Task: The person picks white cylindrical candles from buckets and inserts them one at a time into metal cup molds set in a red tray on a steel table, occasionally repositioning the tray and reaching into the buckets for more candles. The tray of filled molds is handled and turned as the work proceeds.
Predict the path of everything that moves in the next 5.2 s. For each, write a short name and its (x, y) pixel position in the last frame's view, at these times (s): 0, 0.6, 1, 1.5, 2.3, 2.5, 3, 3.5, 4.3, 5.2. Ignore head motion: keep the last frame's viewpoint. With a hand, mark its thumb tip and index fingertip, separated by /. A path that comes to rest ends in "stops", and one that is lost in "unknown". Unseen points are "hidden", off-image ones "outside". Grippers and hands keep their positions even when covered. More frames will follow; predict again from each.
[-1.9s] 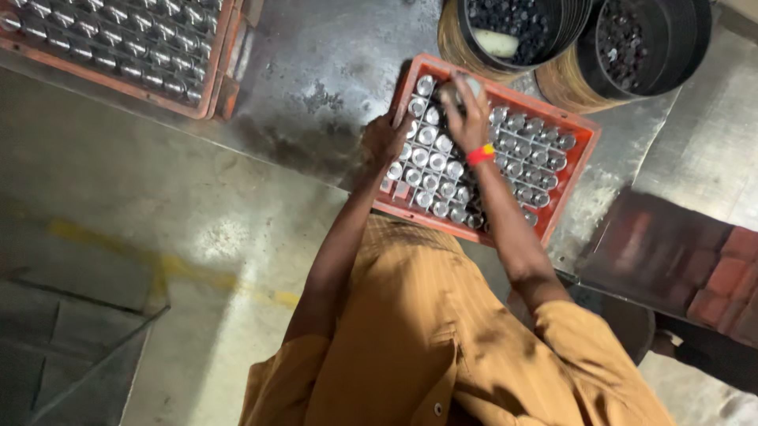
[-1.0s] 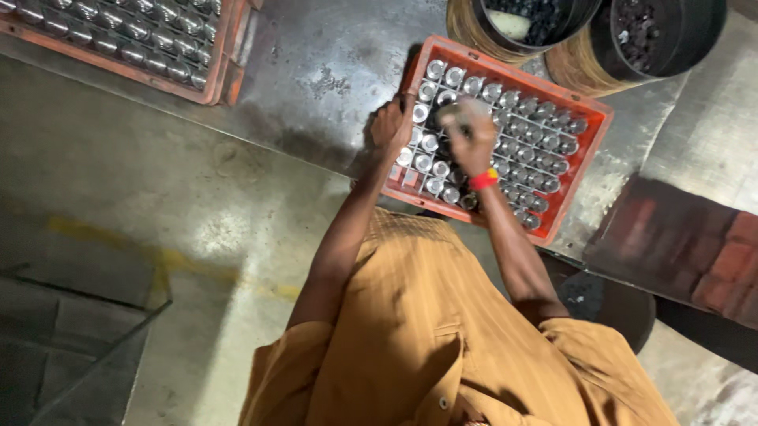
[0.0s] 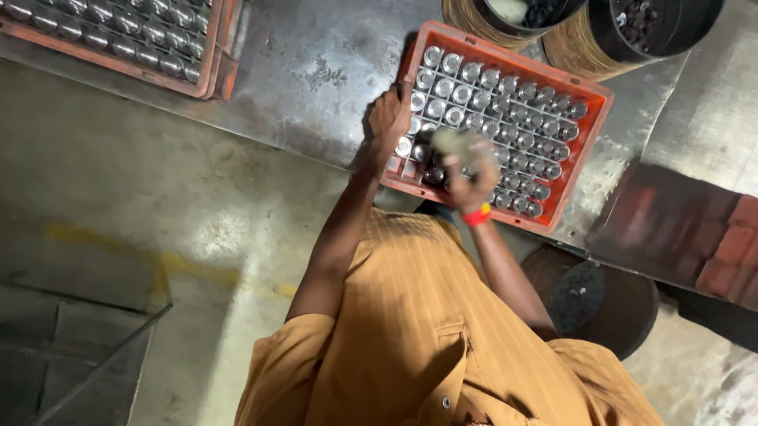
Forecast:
white cylindrical candle-like rod: (457, 143) (464, 170) (452, 174) (467, 131) (492, 72) (470, 73) (472, 38) (482, 50) (476, 60) (454, 95)
left hand: (408, 76)/(398, 89) (406, 73)/(399, 88) (408, 74)/(400, 88) (408, 80)/(396, 89) (393, 129)/(382, 123) stops
right hand: (451, 154)/(467, 142) (455, 176)/(472, 166) (435, 182)/(442, 167) (461, 136)/(475, 119) (488, 77)/(520, 57) (454, 77)/(468, 51) (462, 36)/(489, 7) (474, 47)/(498, 18) (472, 67)/(507, 44) (445, 104)/(464, 83)

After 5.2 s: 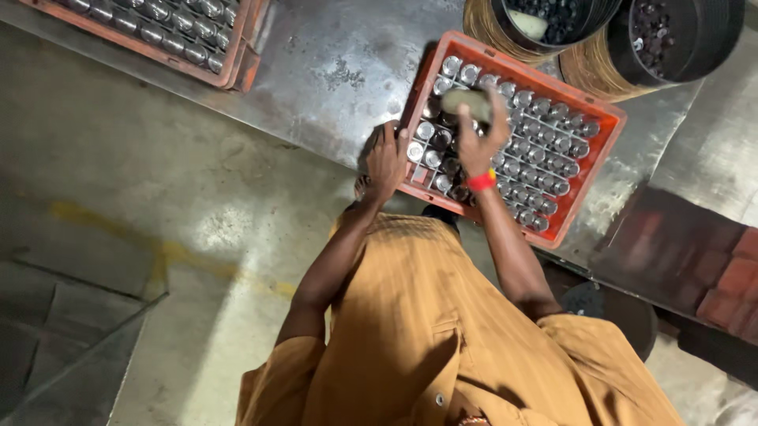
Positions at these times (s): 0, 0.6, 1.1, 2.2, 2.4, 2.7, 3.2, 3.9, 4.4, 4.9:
red tray of metal cups: (510, 140) (511, 137) (509, 138) (507, 143) (498, 145) (489, 146) (488, 144) (487, 144) (468, 146) (477, 146)
white cylindrical candle-like rod: (469, 105) (466, 142) (451, 168) (483, 209) (506, 225) (527, 232) (551, 148) (556, 151) (581, 170) (624, 52)
left hand: (403, 130)/(396, 122) (403, 129)/(396, 122) (401, 130)/(395, 124) (392, 134)/(388, 126) (392, 135)/(388, 128) (382, 133)/(379, 126) (377, 130)/(372, 124) (380, 130)/(371, 126) (408, 91)/(384, 97) (412, 74)/(380, 78)
right hand: (459, 113)/(480, 94) (451, 143)/(468, 127) (438, 172)/(445, 155) (471, 213)/(497, 201) (494, 229)/(530, 224) (521, 237)/(550, 232) (543, 158)/(583, 145) (558, 151)/(598, 137) (585, 163)/(626, 147) (620, 54)/(606, 29)

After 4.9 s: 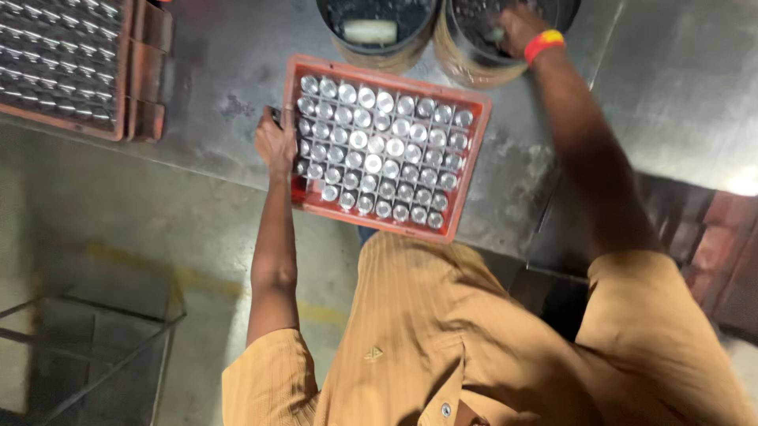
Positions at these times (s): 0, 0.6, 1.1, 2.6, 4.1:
red tray of metal cups: (383, 149) (383, 145) (383, 145) (651, 232) (651, 235)
left hand: (291, 96)/(271, 103) (286, 97)/(282, 103) (306, 114)/(302, 116) (578, 189)/(540, 181) (567, 220)/(549, 194)
right hand: (486, 36)/(464, 16) (464, 165)/(466, 154) (452, 159)/(454, 161) (655, 257)/(676, 248) (689, 281)/(697, 303)

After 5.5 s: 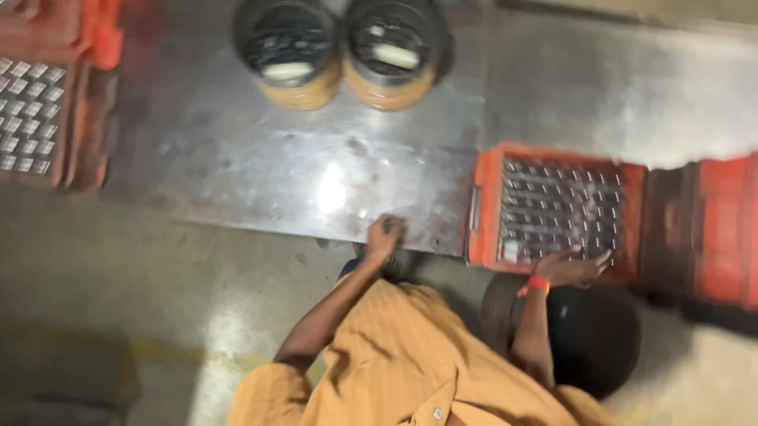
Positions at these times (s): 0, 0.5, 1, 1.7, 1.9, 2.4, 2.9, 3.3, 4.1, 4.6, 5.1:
red tray of metal cups: (559, 213) (519, 196) stops
faded red tray of metal cups: (30, 118) (30, 118) (30, 118) (30, 118) (30, 118) (22, 114) (22, 118) (81, 145) (279, 192) (328, 174) (323, 174)
left hand: (402, 218)/(403, 215) (275, 324)/(286, 329) (206, 305)/(213, 310) (182, 288)/(197, 290) (176, 288)/(190, 290) (161, 292)/(173, 295) (85, 266)/(90, 273) (36, 195)/(8, 197) (209, 198)/(205, 194) (258, 172)/(253, 171) (263, 159)/(253, 166)
right hand: (578, 232)/(603, 247) (323, 268)/(316, 250) (232, 240)/(229, 226) (172, 196)/(167, 187) (119, 155)/(126, 150) (60, 107)/(114, 104) (84, 127)/(104, 129) (169, 178)/(180, 178) (358, 190)/(369, 197) (409, 173)/(420, 174) (409, 163)/(437, 165)

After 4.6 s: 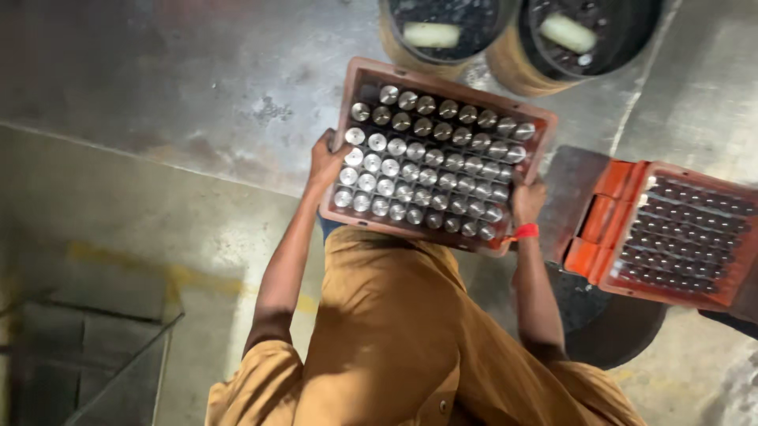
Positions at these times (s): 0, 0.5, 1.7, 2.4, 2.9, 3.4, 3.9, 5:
handful of small black caps: hidden hidden hidden hidden hidden outside outside (407, 111)
few small dark plugs: hidden hidden hidden (301, 136) (280, 170) (276, 173) (287, 170) hidden
left hand: (352, 142)/(345, 138) (361, 128)/(344, 131) (442, 54)/(433, 29) (311, 127)/(305, 119) (288, 160)/(284, 155) (284, 162)/(279, 157) (295, 158)/(291, 152) (355, 146)/(369, 140)
right hand: (519, 165)/(526, 164) (530, 159)/(559, 164) (528, 71)/(532, 79) outside outside outside outside (413, 85)/(403, 100)

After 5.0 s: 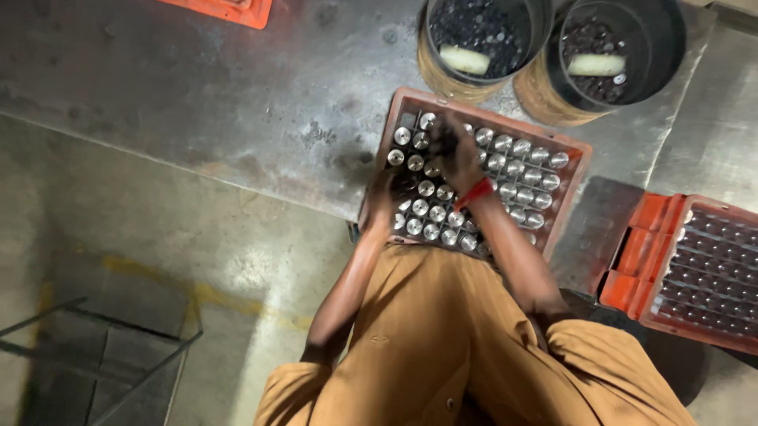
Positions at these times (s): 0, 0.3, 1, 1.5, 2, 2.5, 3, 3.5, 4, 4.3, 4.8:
handful of small black caps: (443, 138) (405, 204) (376, 206) (354, 198) (357, 201) (363, 204) (389, 208) (373, 201) (384, 196) (376, 197) (389, 189)
left hand: (391, 170)/(404, 165) (397, 178)/(416, 171) (366, 184)/(376, 180) (338, 187)/(354, 175) (344, 188)/(362, 175) (353, 188)/(364, 181) (381, 186)/(390, 184) (365, 188)/(377, 186) (382, 178)/(373, 169) (373, 176)/(379, 179) (392, 178)/(392, 171)
right hand: (450, 114)/(440, 128) (391, 200)/(395, 193) (418, 180)/(409, 179) (393, 218)/(391, 213) (404, 205)/(406, 199) (393, 191)/(397, 187) (386, 205)/(388, 195) (408, 178)/(407, 172) (394, 193)/(391, 187) (407, 160)/(410, 153) (399, 173)/(394, 172)

